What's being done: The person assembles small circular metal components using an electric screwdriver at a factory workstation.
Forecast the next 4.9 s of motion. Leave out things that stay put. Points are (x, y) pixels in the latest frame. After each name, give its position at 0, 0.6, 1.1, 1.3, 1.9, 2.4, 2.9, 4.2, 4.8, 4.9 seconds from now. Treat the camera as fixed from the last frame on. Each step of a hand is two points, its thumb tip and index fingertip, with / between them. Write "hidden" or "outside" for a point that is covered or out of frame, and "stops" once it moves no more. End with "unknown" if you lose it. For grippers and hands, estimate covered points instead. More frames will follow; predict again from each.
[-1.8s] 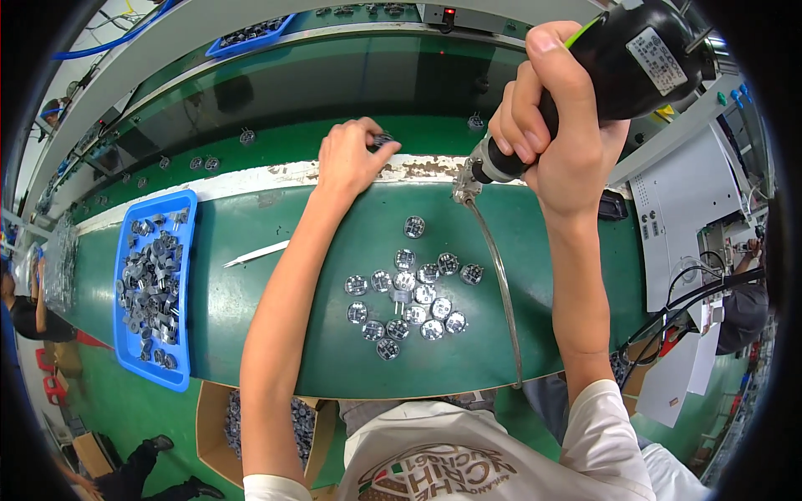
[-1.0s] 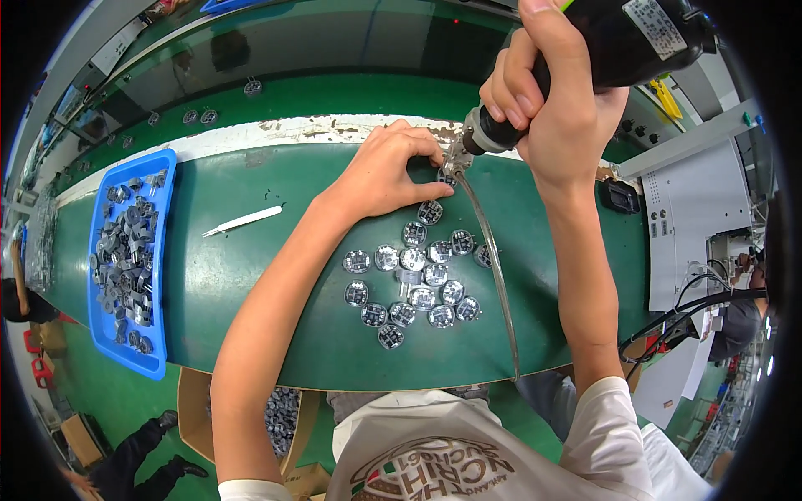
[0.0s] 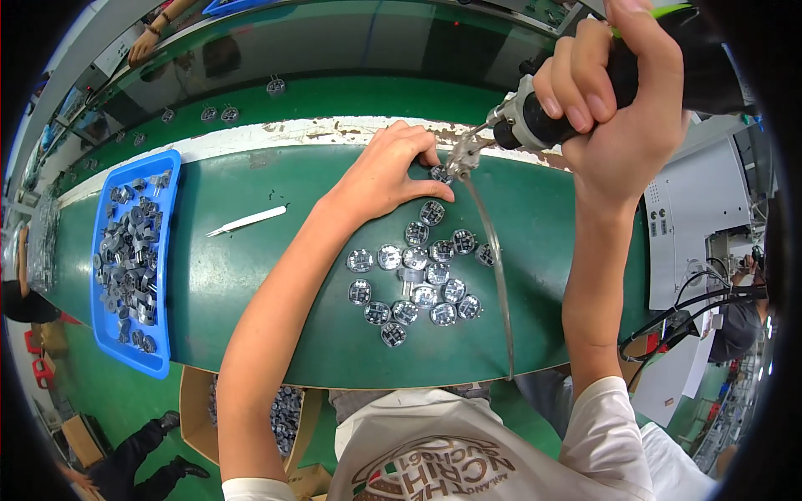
black electric screwdriver: (608, 88) (569, 66) (541, 55) (608, 71) (664, 76) (635, 73) (582, 68) (536, 56) (564, 67) (563, 69)
round metal plug component: (441, 174) (437, 174) (438, 174) (438, 178) (436, 207) stops
round metal plug component: hidden hidden hidden (254, 100) (319, 78) (473, 171) (452, 172) (446, 170) (437, 171) (437, 172)
left hand: (445, 197)/(423, 164) (447, 196)/(417, 164) (444, 194)/(415, 166) (440, 200)/(418, 169) (328, 84)/(305, 75) (447, 194)/(443, 166) (441, 194)/(437, 166) (445, 192)/(438, 160) (447, 195)/(419, 163) (447, 195)/(419, 163)
right hand: outside/(586, 2) outside/(523, 20) outside/(495, 28) outside/(569, 14) (608, 3)/(596, 15) outside/(568, 8) outside/(529, 12) outside/(491, 18) outside/(520, 10) outside/(519, 11)

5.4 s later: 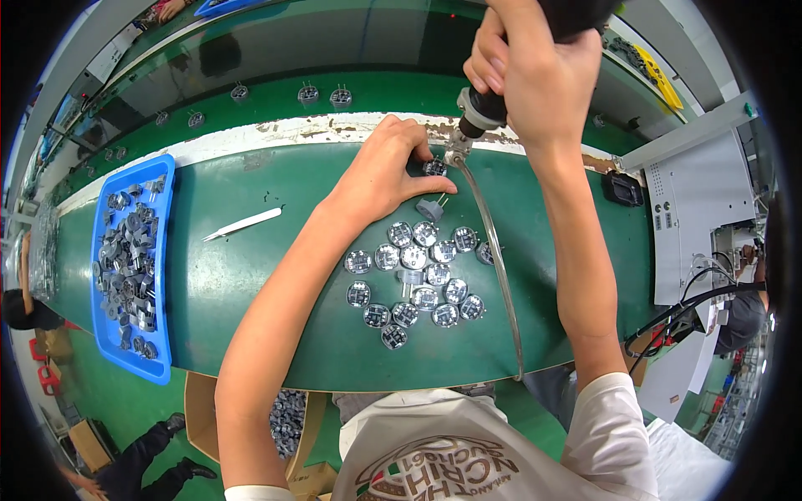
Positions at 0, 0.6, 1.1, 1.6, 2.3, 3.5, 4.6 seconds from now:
black electric screwdriver: (526, 50) (660, 88) (668, 61) (648, 63) (630, 80) (674, 65) (582, 62)
round metal plug component: (434, 168) (436, 187) (444, 231) stops
round metal plug component: (340, 96) (340, 96) (382, 94) (428, 140) (427, 147) hidden hidden
round metal plug component: hidden hidden hidden hidden hidden (389, 93) (444, 169)
left hand: (445, 189)/(416, 158) (417, 178)/(410, 138) (380, 104)/(361, 82) (422, 156)/(429, 132) (450, 162)/(451, 146) (395, 107)/(371, 88) (443, 190)/(439, 164)

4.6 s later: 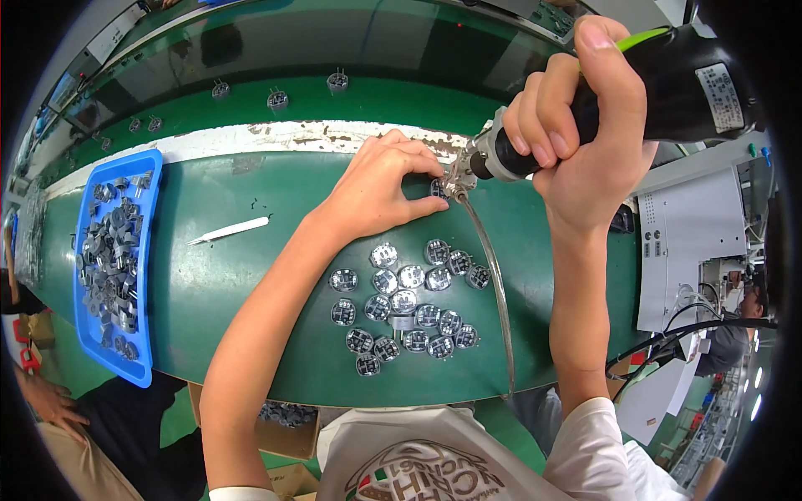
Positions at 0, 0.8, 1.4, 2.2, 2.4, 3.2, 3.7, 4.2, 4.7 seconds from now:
black electric screwdriver: (608, 106) (586, 102) (580, 89) (588, 101) (582, 94) (685, 158) (695, 144) (693, 137) (627, 121)
round metal plug component: (441, 188) (441, 189) (433, 187) (431, 186) (431, 184) (427, 178) (405, 234) stops
round metal plug component: hidden hidden hidden hidden hidden (364, 100) (364, 100) (435, 180) (446, 197)
left hand: (437, 207)/(436, 180) (437, 207)/(432, 180) (436, 209)/(426, 177) (443, 214)/(417, 179) (443, 212)/(417, 178) (436, 191)/(431, 167) (382, 109)/(356, 89) (436, 197)/(437, 166) (437, 215)/(434, 190)
right hand: (601, 35)/(560, 42) (564, 8)/(544, 29) (559, 23)/(548, 17) (563, 1)/(552, 26) (552, 3)/(542, 29) (663, 83)/(663, 96) (664, 74)/(663, 84) (672, 62)/(652, 74) (619, 42)/(585, 52)

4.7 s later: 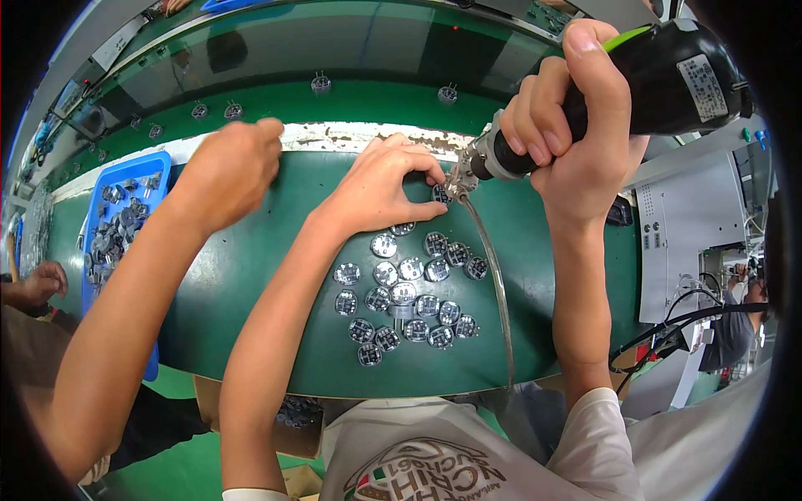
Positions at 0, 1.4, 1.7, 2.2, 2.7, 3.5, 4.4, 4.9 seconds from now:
black electric screwdriver: (601, 103) (592, 117) (582, 103) (572, 103) (558, 84) (674, 116) (582, 103) (571, 103)
round metal plug component: (442, 192) (433, 192) (434, 192) (434, 193) (434, 192) (438, 224) stops
round metal plug component: hidden (353, 91) (353, 91) (353, 91) (353, 91) (407, 85) (458, 187) (454, 188)
left hand: (435, 210)/(432, 186) (438, 210)/(417, 183) (439, 211)/(415, 183) (439, 212)/(415, 184) (438, 210)/(416, 184) (410, 99)/(385, 87) (430, 207)/(426, 177) (432, 209)/(429, 177)
right hand: (588, 29)/(557, 42) (574, 44)/(568, 26) (557, 19)/(544, 41) (549, 15)/(535, 44) (515, 10)/(514, 38) (659, 44)/(624, 48) (552, 10)/(550, 52) (538, 8)/(537, 53)

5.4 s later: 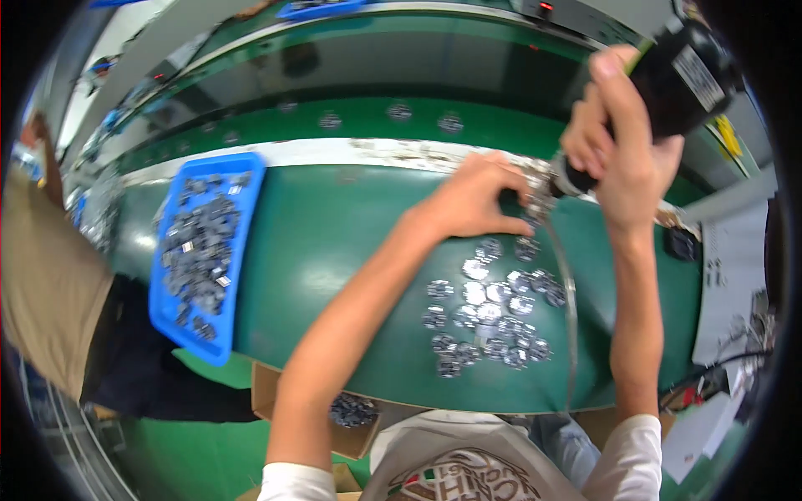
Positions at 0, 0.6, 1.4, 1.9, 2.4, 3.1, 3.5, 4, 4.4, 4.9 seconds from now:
black electric screwdriver: (639, 115) (673, 189) (679, 160) (669, 154) (663, 130) (722, 168) (685, 156) (657, 143) (649, 136) (651, 139)
round metal plug component: (531, 215) (527, 218) (523, 214) (522, 213) (519, 214) (509, 241) stops
round metal plug component: hidden hidden (452, 122) (452, 122) (452, 122) (490, 128) (542, 211) (538, 210) (535, 210) (529, 208)
left hand: (524, 234)/(522, 200) (526, 236)/(526, 210) (518, 232)/(507, 203) (518, 233)/(507, 203) (513, 234)/(508, 203) (486, 138)/(471, 118) (521, 229)/(524, 199) stops
right hand: (604, 55)/(589, 68) (721, 124)/(687, 101) (657, 90)/(639, 110) (654, 90)/(633, 108) (638, 66)/(614, 71) (712, 91)/(682, 92) (665, 97)/(653, 107) (627, 59)/(621, 84) (612, 53)/(609, 86) (649, 33)/(628, 54)

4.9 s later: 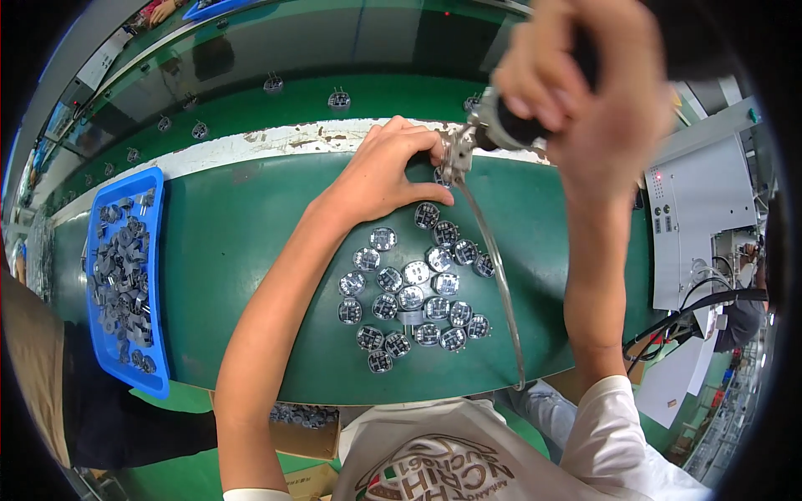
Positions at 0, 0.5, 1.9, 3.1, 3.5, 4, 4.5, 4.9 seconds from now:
black electric screwdriver: (583, 73) (599, 80) (590, 67) (620, 87) (596, 90) (547, 71) (616, 104) (589, 89)
round metal plug component: (444, 175) (440, 174) (429, 181) (426, 221) stops
round metal plug component: (338, 99) (338, 99) (338, 99) (466, 187) (465, 189) (462, 188) (449, 183) (453, 183)
left hand: (442, 199)/(437, 165) (446, 202)/(424, 165) (440, 204)/(418, 167) (453, 212)/(448, 180) (451, 206)/(453, 178) (453, 204)/(457, 173) (454, 211)/(430, 171) (455, 211)/(431, 169)
right hand: outside outside/(542, 10) outside outside/(559, 8) outside/(550, 20) outside/(510, 23) outside/(596, 21) outside/(551, 21)

